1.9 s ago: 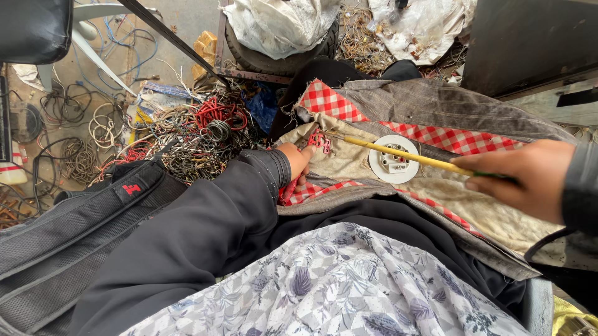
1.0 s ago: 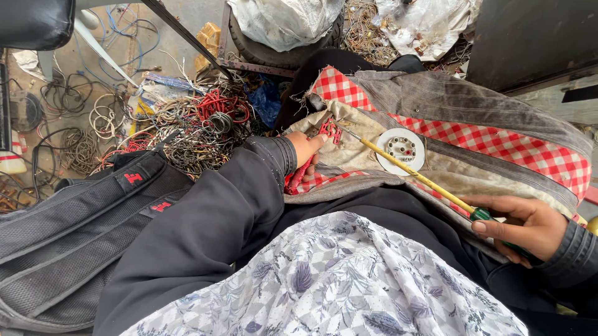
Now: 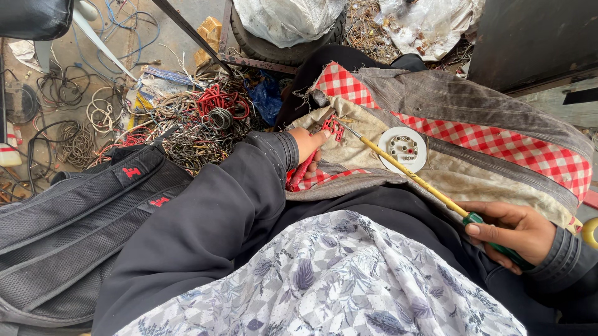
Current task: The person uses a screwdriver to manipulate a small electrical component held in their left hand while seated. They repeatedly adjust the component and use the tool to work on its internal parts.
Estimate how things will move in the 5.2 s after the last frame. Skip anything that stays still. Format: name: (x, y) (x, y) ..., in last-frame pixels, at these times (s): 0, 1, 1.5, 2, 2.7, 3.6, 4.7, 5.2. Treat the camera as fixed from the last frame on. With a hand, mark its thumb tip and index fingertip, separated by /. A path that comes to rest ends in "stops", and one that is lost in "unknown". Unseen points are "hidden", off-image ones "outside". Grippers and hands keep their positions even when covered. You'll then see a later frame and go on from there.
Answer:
long screwdriver with yellow shaft and green handle: (435, 192) (414, 203) (414, 202) (418, 197) (461, 153) (457, 144) (429, 136) (466, 125)
right hand: (472, 226)/(460, 210) (447, 245)/(435, 226) (446, 242)/(435, 224) (451, 235)/(439, 215) (505, 169)/(492, 167) (511, 179)/(489, 138) (468, 160)/(456, 141) (495, 127)/(484, 129)

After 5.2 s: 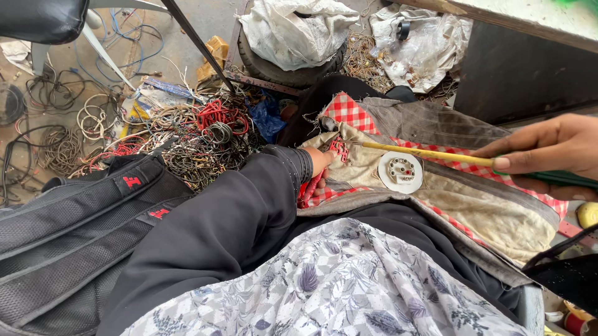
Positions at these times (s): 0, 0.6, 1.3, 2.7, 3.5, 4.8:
long screwdriver with yellow shaft and green handle: (462, 159) (449, 165) (467, 168) (457, 159) (463, 194) outside
right hand: (488, 162)/(477, 162) (496, 194)/(480, 174) (504, 180)/(493, 174) (500, 179)/(481, 161) (494, 251)/(487, 232) (557, 10)/(571, 5)

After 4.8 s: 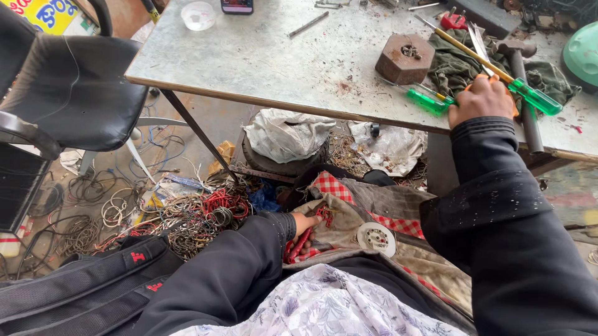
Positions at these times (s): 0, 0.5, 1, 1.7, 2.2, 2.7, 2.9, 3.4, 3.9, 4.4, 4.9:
short green-handled screwdriver with yellow collar: (441, 97) (449, 107) (475, 171) (353, 222) (350, 223) (352, 223) (349, 225) (346, 228) (346, 227) (342, 226) (342, 219)
right hand: (452, 108)/(461, 105) (452, 117)/(469, 110) (485, 155)/(484, 151) (357, 224)/(354, 216) (357, 224)/(350, 216) (356, 223)/(351, 213) (358, 228)/(349, 218) (355, 227)/(344, 222) (350, 229)/(343, 221) (349, 229)/(342, 220) (352, 221)/(343, 216)

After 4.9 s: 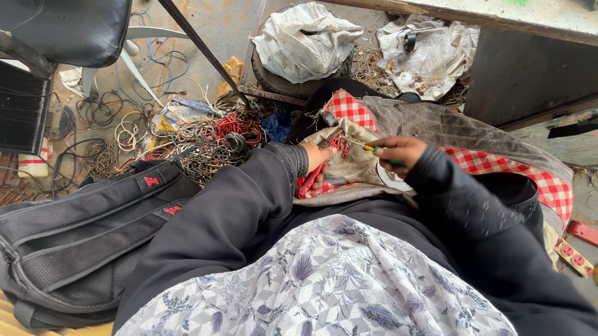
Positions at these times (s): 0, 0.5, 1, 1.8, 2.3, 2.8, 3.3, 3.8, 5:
right hand: (379, 154)/(368, 149) (371, 150)/(360, 139) (377, 145)/(369, 141) (373, 156)/(366, 151) (377, 164)/(371, 155) (371, 165)/(364, 148) (369, 166)/(362, 151) (371, 154)/(363, 145) (370, 148)/(365, 141)

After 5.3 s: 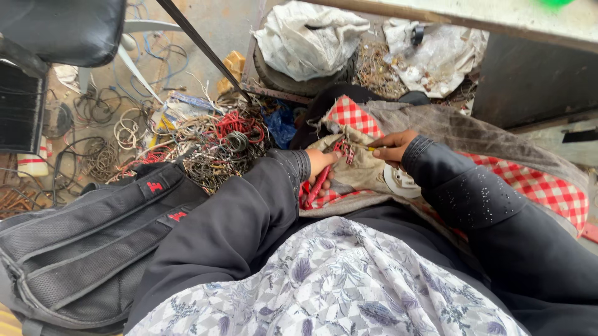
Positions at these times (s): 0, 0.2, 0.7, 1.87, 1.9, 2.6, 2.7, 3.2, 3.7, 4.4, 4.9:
short green-handled screwdriver with yellow collar: (375, 149) (373, 150) (365, 141) outside outside outside outside outside outside outside outside
right hand: (376, 154)/(371, 148) (371, 155)/(366, 147) (380, 167)/(354, 139) outside outside outside outside outside (592, 202)/outside outside outside

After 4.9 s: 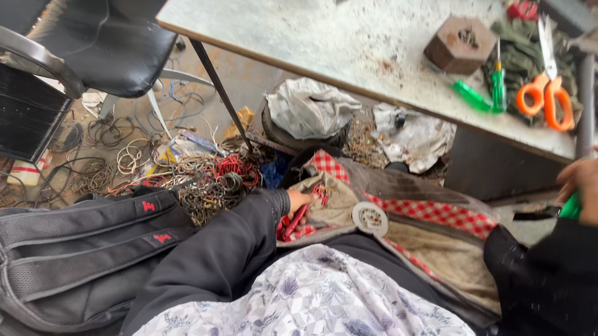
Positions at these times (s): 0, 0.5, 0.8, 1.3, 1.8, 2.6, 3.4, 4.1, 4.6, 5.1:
long screwdriver with yellow shaft and green handle: (576, 191) (485, 233) (416, 244) (381, 226) (380, 223) (394, 220) (424, 192) (395, 217) (391, 220) (385, 217)
left hand: (318, 195)/(308, 213) (316, 202)/(305, 220) (316, 199)/(304, 217) (318, 197)/(307, 216) (319, 199)/(308, 218) (319, 200)/(310, 217) (320, 194)/(311, 215) (326, 196)/(315, 216) (328, 194)/(321, 211) (328, 199)/(317, 218)
right hand: (555, 170)/(558, 163) (488, 250)/(486, 228) (399, 242)/(395, 219) (367, 219)/(360, 210) (363, 217)/(354, 206) (367, 211)/(359, 203) (364, 191)/(354, 183) (373, 210)/(358, 196) (365, 211)/(359, 201) (363, 211)/(358, 202)

